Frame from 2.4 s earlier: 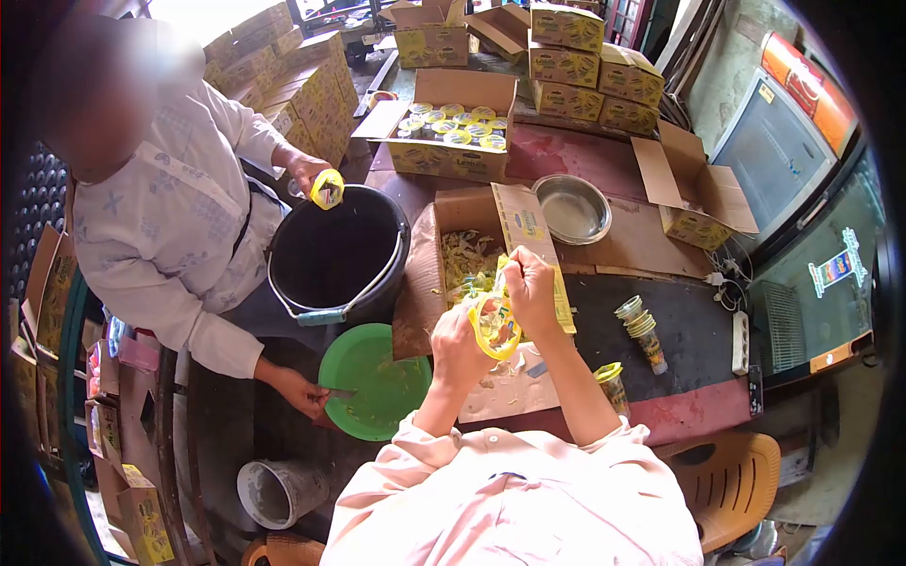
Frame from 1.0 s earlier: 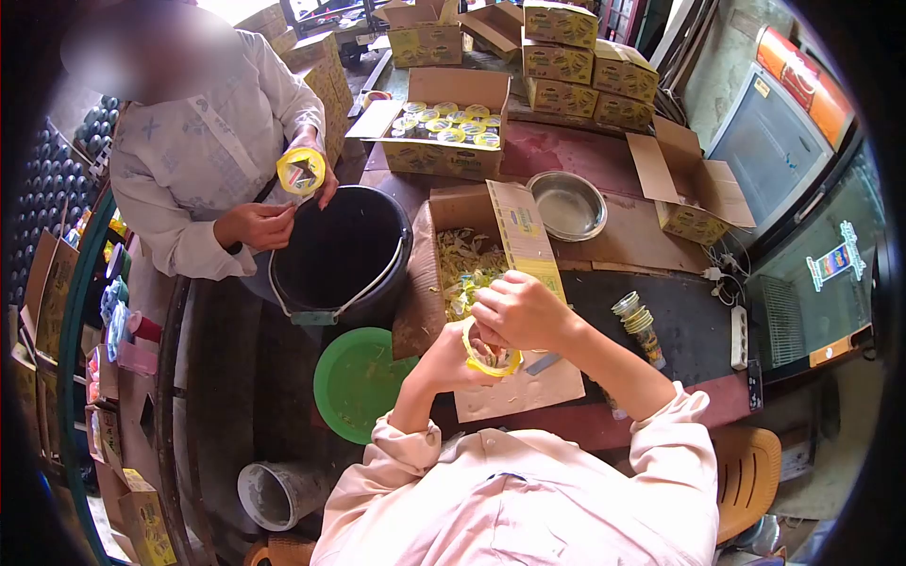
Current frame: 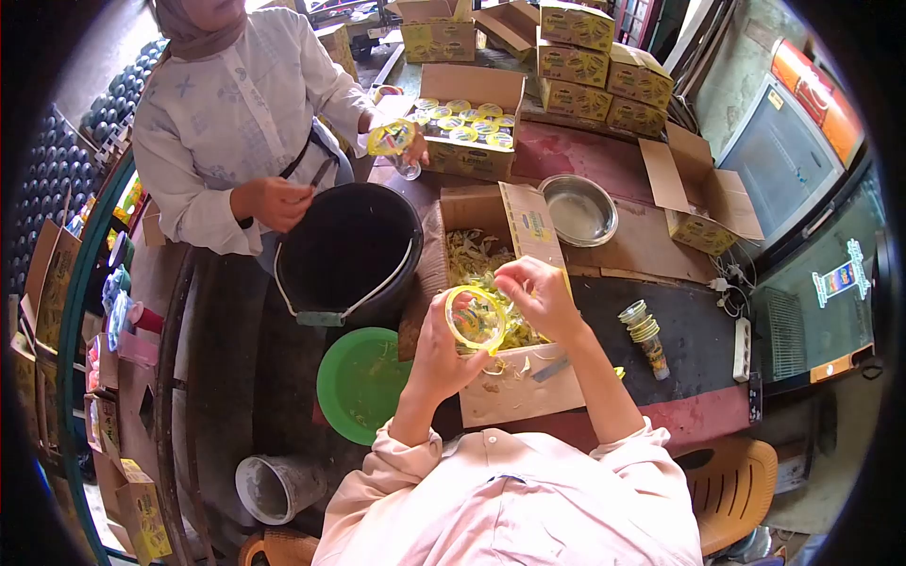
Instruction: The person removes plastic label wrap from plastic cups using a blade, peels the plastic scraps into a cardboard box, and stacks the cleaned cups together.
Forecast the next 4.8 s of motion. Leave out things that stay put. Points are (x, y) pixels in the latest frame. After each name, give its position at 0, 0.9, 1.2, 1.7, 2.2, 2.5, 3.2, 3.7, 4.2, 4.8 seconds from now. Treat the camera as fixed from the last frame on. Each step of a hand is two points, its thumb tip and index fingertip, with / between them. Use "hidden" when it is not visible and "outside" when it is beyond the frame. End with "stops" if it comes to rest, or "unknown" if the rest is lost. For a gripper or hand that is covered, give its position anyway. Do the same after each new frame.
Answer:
clear plastic cup with yellow rim: (476, 320) (503, 362) (503, 361) (502, 345) (488, 345) (513, 345) (517, 363) (490, 381) (472, 349) (504, 309)
yellow plastic lid scrap: hidden hidden hidden hidden hidden (532, 322) (531, 322) (564, 302) (511, 279) hidden
left hand: (489, 346)/(462, 294) (510, 385)/(507, 357) (513, 380)/(509, 344) (510, 354)/(498, 318) (495, 353)/(484, 323) (524, 352)/(517, 317) (529, 372)/(525, 346) (511, 382)/(503, 364) (497, 351)/(478, 328) (523, 319)/(506, 288)
right hand: (498, 287)/(502, 278) (488, 347)/(499, 331) (498, 331)/(508, 327) (517, 285)/(523, 289) (530, 301)/(521, 278) (511, 323)/(513, 305) (520, 330)/(523, 326) (555, 307)/(557, 316) (511, 298)/(507, 291) (539, 294)/(531, 279)

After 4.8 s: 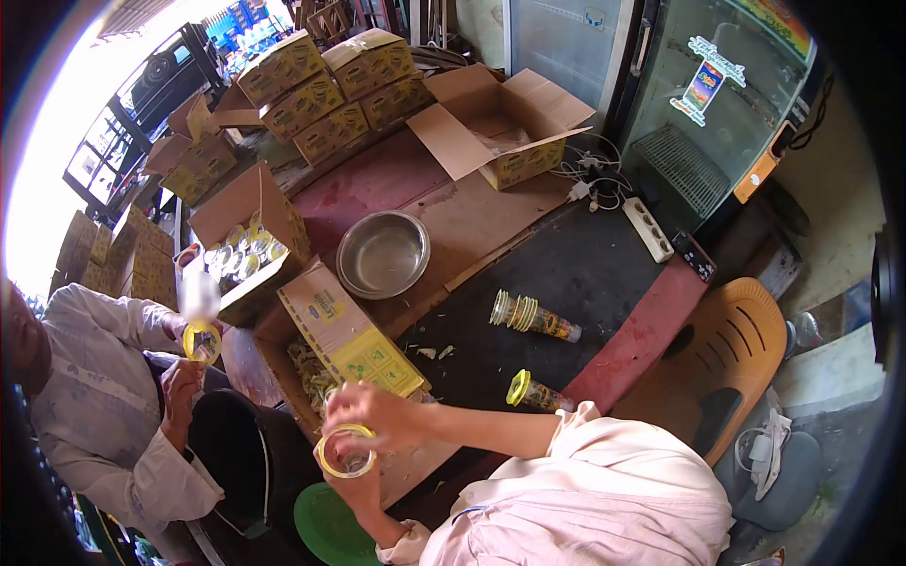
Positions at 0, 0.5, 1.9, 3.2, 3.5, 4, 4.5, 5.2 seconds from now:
clear plastic cup with yellow rim: (347, 453) (378, 431) (411, 481) (428, 523) (408, 533) (395, 558) (395, 546) (371, 561)
small metal knife blade: (459, 422) (459, 422) (459, 422) (459, 422) (459, 422) (422, 417) (443, 407) (406, 498)
left hand: (371, 445)/(336, 434) (409, 423)/(375, 415) (430, 483)/(392, 464) (458, 521)/(397, 515) (436, 531)/(382, 527) (417, 554)/(367, 555) (426, 537)/(369, 548) (402, 552)/(344, 561)
right hand: (343, 448)/(332, 433) (412, 460)/(411, 451) (545, 439)/(541, 430) (478, 422)/(452, 417) (455, 422)/(434, 422) (454, 412)/(430, 418) (463, 432)/(460, 434) (399, 545)/(401, 553)

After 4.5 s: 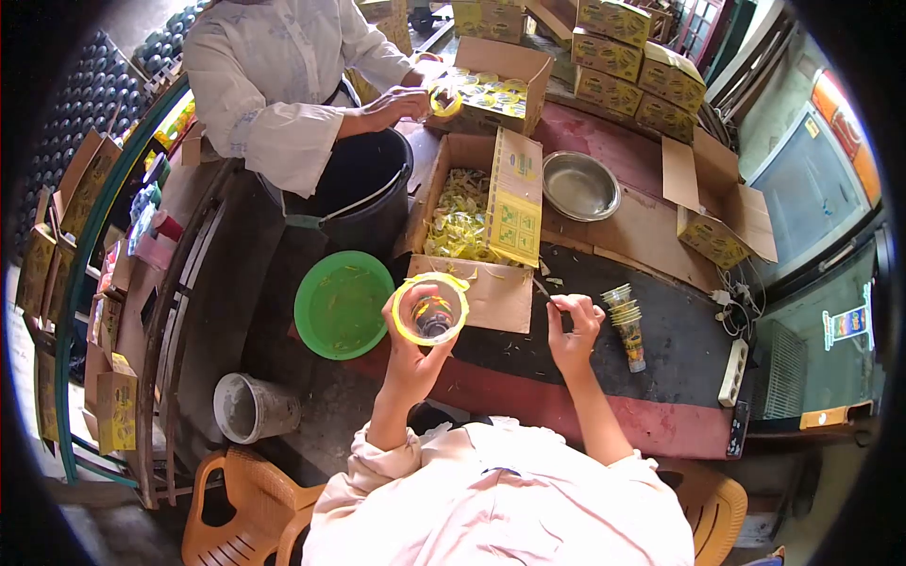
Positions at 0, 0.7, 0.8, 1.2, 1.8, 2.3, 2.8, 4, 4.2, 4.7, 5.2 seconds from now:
clear plastic cup with yellow rim: (430, 311) (416, 288) (412, 287) (418, 286) (418, 280) (431, 252) (429, 243) (434, 249) (440, 257) (439, 248) (440, 243)
small metal knife blade: (542, 290) (467, 290) (464, 285) (469, 276) (465, 266) (476, 237) (466, 220) (471, 226) (471, 225) stops
left hand: (456, 333)/(416, 288) (445, 310)/(401, 263) (445, 307)/(400, 262) (450, 312)/(401, 264) (443, 304)/(399, 257) (453, 283)/(413, 228) (456, 266)/(438, 226) (462, 277)/(447, 227) (461, 285)/(451, 237) (457, 282)/(448, 224) (459, 279)/(446, 210)
right hand: (550, 307)/(552, 303) (456, 299)/(461, 297) (457, 298)/(460, 294) (460, 285)/(461, 282) (459, 285)/(461, 277) (469, 255)/(475, 245) (463, 234)/(467, 224) (465, 244)/(471, 236) (467, 243)/(473, 237) (472, 240)/(476, 232) (473, 239)/(477, 230)

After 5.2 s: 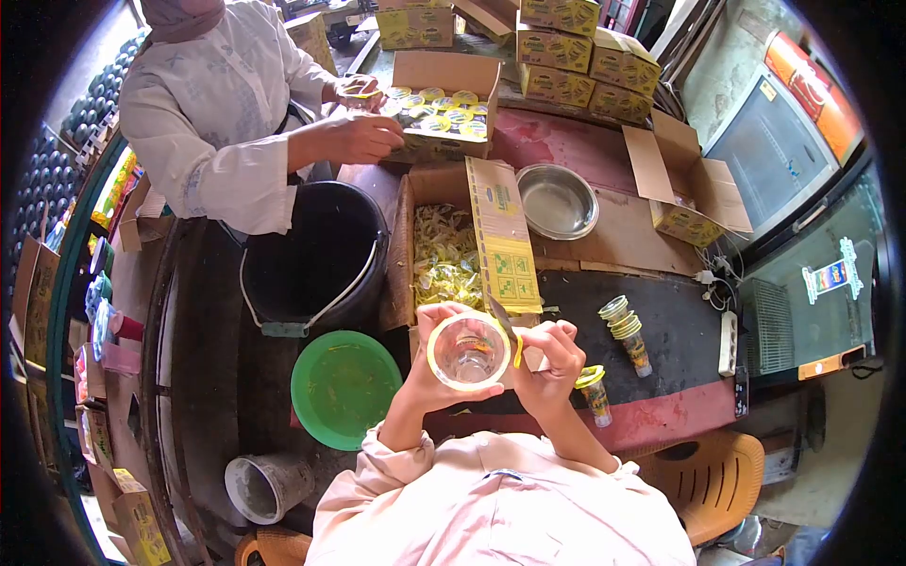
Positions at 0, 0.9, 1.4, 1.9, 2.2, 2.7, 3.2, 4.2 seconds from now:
clear plastic cup with yellow rim: (469, 352) (461, 337) (470, 342) (464, 330) (463, 328) (468, 331) (469, 326) (459, 336)
small metal knife blade: (501, 316) (499, 314) (499, 306) (498, 300) (495, 297) (498, 297) (502, 296) (498, 314)
thin yellow plastic rim strip: (518, 351) (512, 340) (515, 338) (525, 331) (523, 329) (527, 319) (520, 326) (514, 339)
left hand: (499, 387)/(465, 311) (485, 381)/(473, 311) (482, 382)/(476, 318) (482, 369)/(475, 299) (479, 373)/(473, 299) (485, 374)/(470, 299) (488, 366)/(470, 289) (489, 370)/(464, 306)
right hand: (507, 343)/(513, 337) (509, 337)/(515, 334) (507, 330)/(513, 328) (505, 323)/(515, 326) (505, 324)/(513, 323) (504, 326)/(511, 317) (506, 329)/(514, 320) (502, 341)/(512, 336)

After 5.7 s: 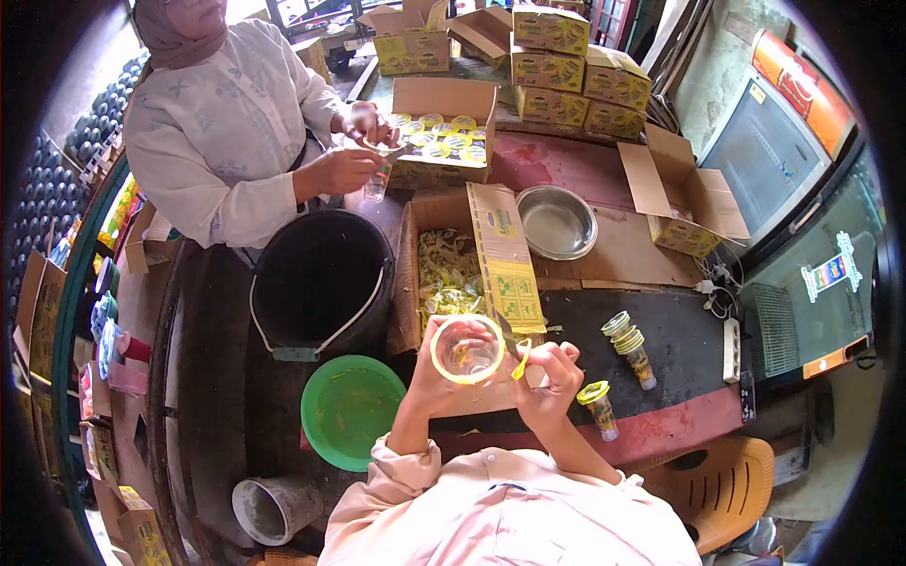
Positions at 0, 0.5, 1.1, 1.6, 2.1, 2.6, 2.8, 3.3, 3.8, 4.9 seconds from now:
clear plastic cup with yellow rim: (467, 350) (470, 352) (465, 357) (469, 363) (465, 359) (463, 352) (439, 350) (399, 358) (434, 370) (436, 387)
small metal knife blade: (507, 331) (508, 332) (497, 331) (503, 338) (506, 328) (510, 331) (509, 284) (497, 311) (482, 343) (477, 395)
thin yellow plastic rim strip: (521, 361) (519, 363) (509, 358) (511, 362) (516, 360) (520, 364) (527, 307) hidden hidden hidden
left hand: (496, 378)/(466, 327) (499, 382)/(473, 328) (493, 385)/(470, 332) (492, 397)/(480, 337) (495, 387)/(472, 330) (482, 374)/(451, 308) (432, 358)/(427, 314) (423, 376)/(388, 327) (462, 401)/(425, 338) (472, 430)/(419, 347)
right hand: (512, 361)/(520, 357) (509, 359)/(520, 359) (506, 359)/(513, 357) (510, 360)/(513, 357) (504, 359)/(520, 360) (513, 355)/(525, 360) (507, 316)/(519, 307) (499, 310)/(485, 300) (486, 362)/(491, 353) (485, 404)/(490, 411)

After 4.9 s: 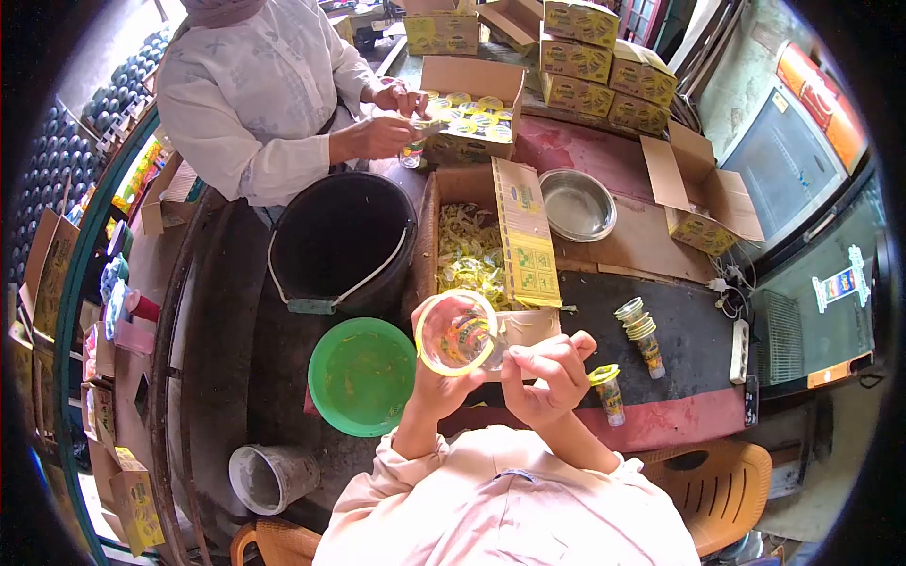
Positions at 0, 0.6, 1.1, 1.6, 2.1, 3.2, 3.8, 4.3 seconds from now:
clear plastic cup with yellow rim: (459, 334) (469, 365) (473, 356) (472, 346) (468, 315) (417, 313) (470, 327) (481, 358)
small metal knife blade: (500, 344) (508, 329) (511, 323) (513, 317) (524, 276) (509, 338) (523, 340) hidden
left hand: (492, 380)/(443, 295) (509, 391)/(478, 326) (500, 392)/(479, 320) (500, 381)/(479, 316) (494, 346)/(468, 280) (419, 304)/(415, 276) (492, 349)/(462, 300) (492, 378)/(477, 325)
right hand: (506, 355)/(513, 360) (509, 346)/(515, 347) (511, 342)/(520, 342) (510, 334)/(520, 336) (523, 297)/(532, 295) (521, 350)/(522, 341) (530, 335)/(537, 317) (483, 332)/(484, 324)

